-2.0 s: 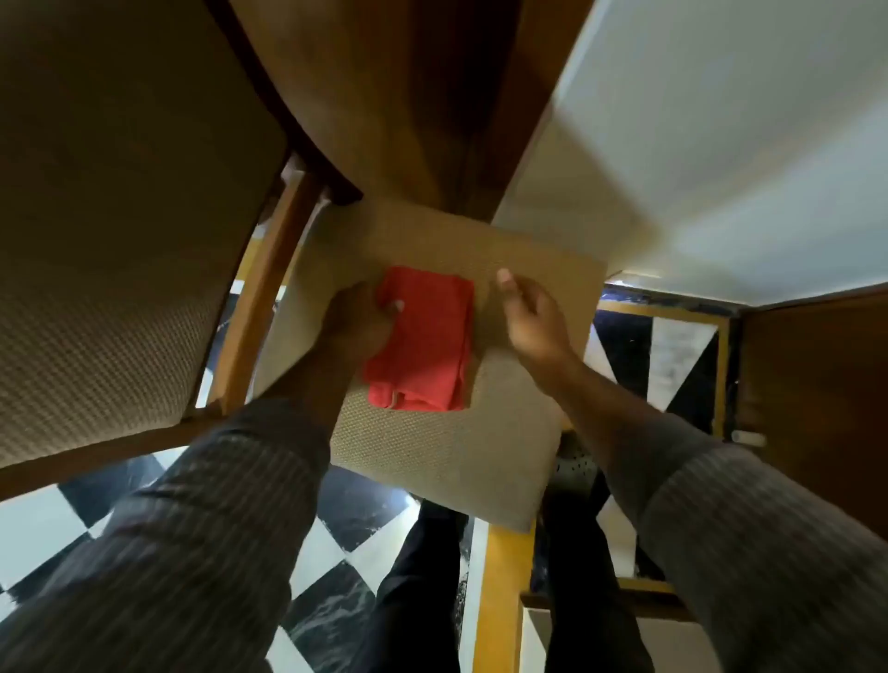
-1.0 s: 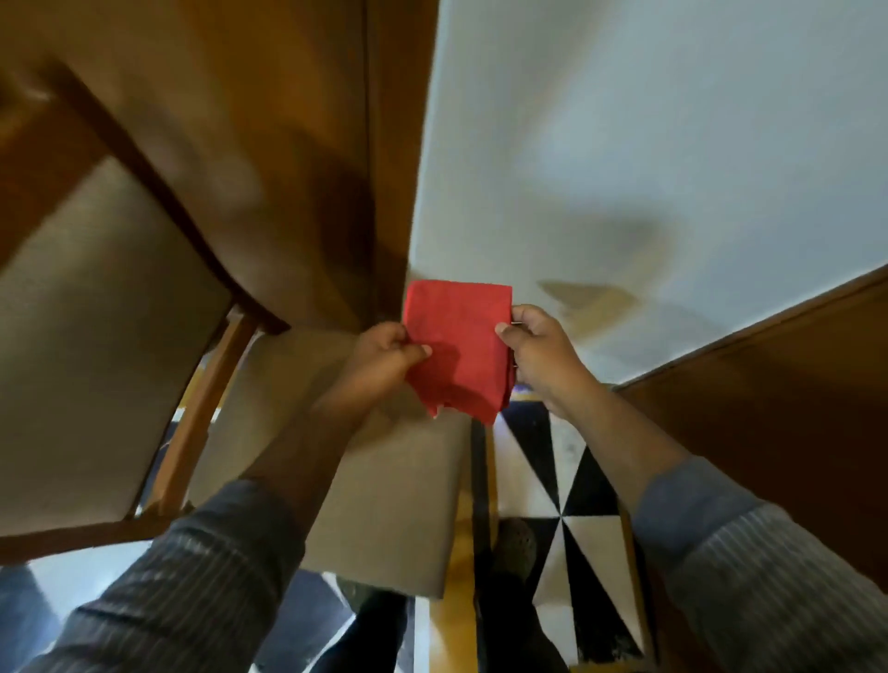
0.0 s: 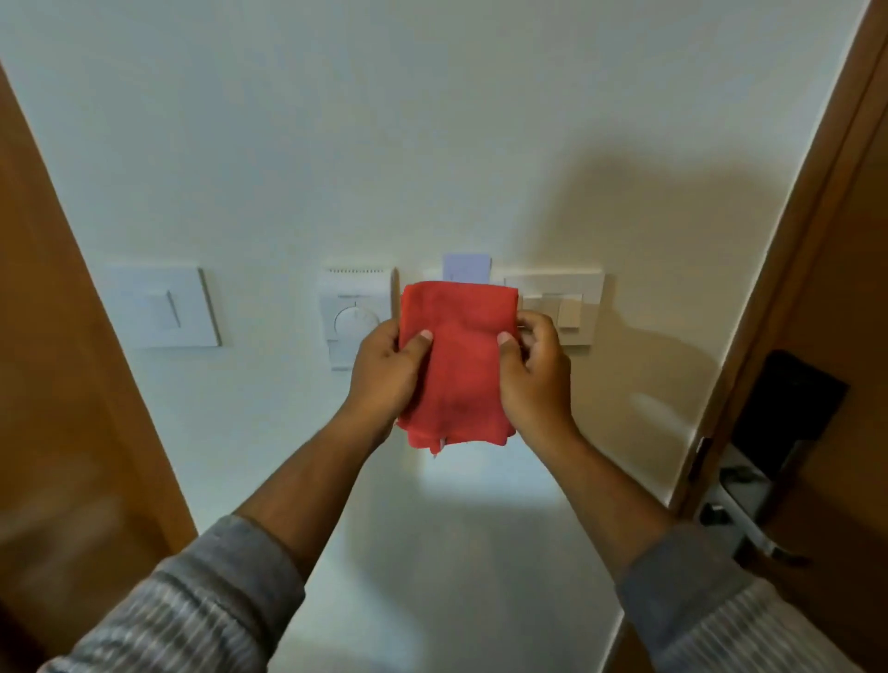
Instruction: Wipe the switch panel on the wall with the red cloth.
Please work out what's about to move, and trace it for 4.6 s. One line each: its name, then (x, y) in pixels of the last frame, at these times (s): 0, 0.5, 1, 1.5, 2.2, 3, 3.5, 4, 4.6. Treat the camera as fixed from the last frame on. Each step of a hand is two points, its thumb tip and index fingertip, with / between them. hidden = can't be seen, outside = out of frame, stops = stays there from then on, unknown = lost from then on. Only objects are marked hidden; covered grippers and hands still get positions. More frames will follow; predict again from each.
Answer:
red cloth: (458, 362) (465, 342) (467, 339) (467, 330) (470, 338) (474, 337) (465, 334) (472, 328) (475, 333)
left hand: (423, 329)/(429, 328) (444, 316)/(438, 322) (418, 172)/(383, 120) (432, 156)/(407, 55) (422, 144)/(353, 37) stops
right hand: (505, 331)/(507, 315) (481, 316)/(508, 299) (423, 355)/(431, 287) (428, 340)/(422, 285) (437, 356)/(412, 315) (432, 347)/(437, 286) (417, 350)/(421, 283) (424, 330)/(445, 264) (439, 349)/(434, 291)

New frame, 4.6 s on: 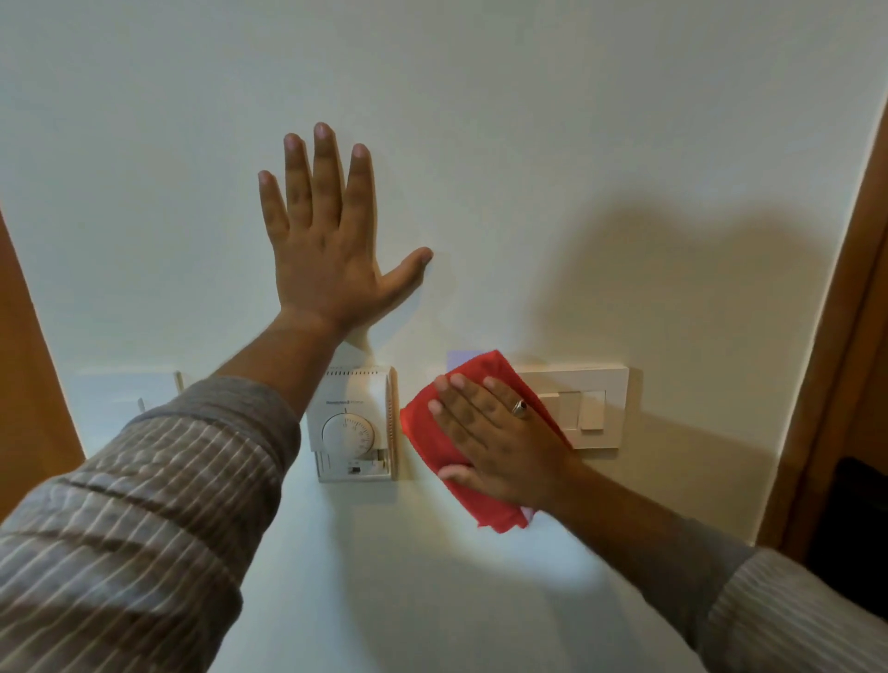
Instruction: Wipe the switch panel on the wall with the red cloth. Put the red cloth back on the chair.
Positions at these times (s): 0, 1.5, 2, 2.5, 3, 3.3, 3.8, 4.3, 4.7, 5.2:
red cloth: (481, 438) (486, 444) (488, 445) (481, 451) (477, 449) (482, 469) (471, 457) (473, 453) (453, 447) (227, 604)
left hand: (424, 240)/(350, 144) (426, 241)/(348, 145) (422, 244)/(348, 144) (425, 240)/(347, 143) (424, 244)/(346, 143) (423, 246)/(347, 143) (427, 246)/(348, 144) (426, 254)/(351, 153) (463, 463)/(447, 385) (190, 517)/(222, 506)
right hand: (441, 455)/(434, 391) (443, 470)/(446, 386) (450, 470)/(442, 398) (444, 475)/(447, 396) (438, 464)/(455, 385) (450, 496)/(441, 425) (433, 486)/(432, 410) (451, 424)/(446, 383) (465, 364)/(442, 323) (295, 502)/(306, 491)

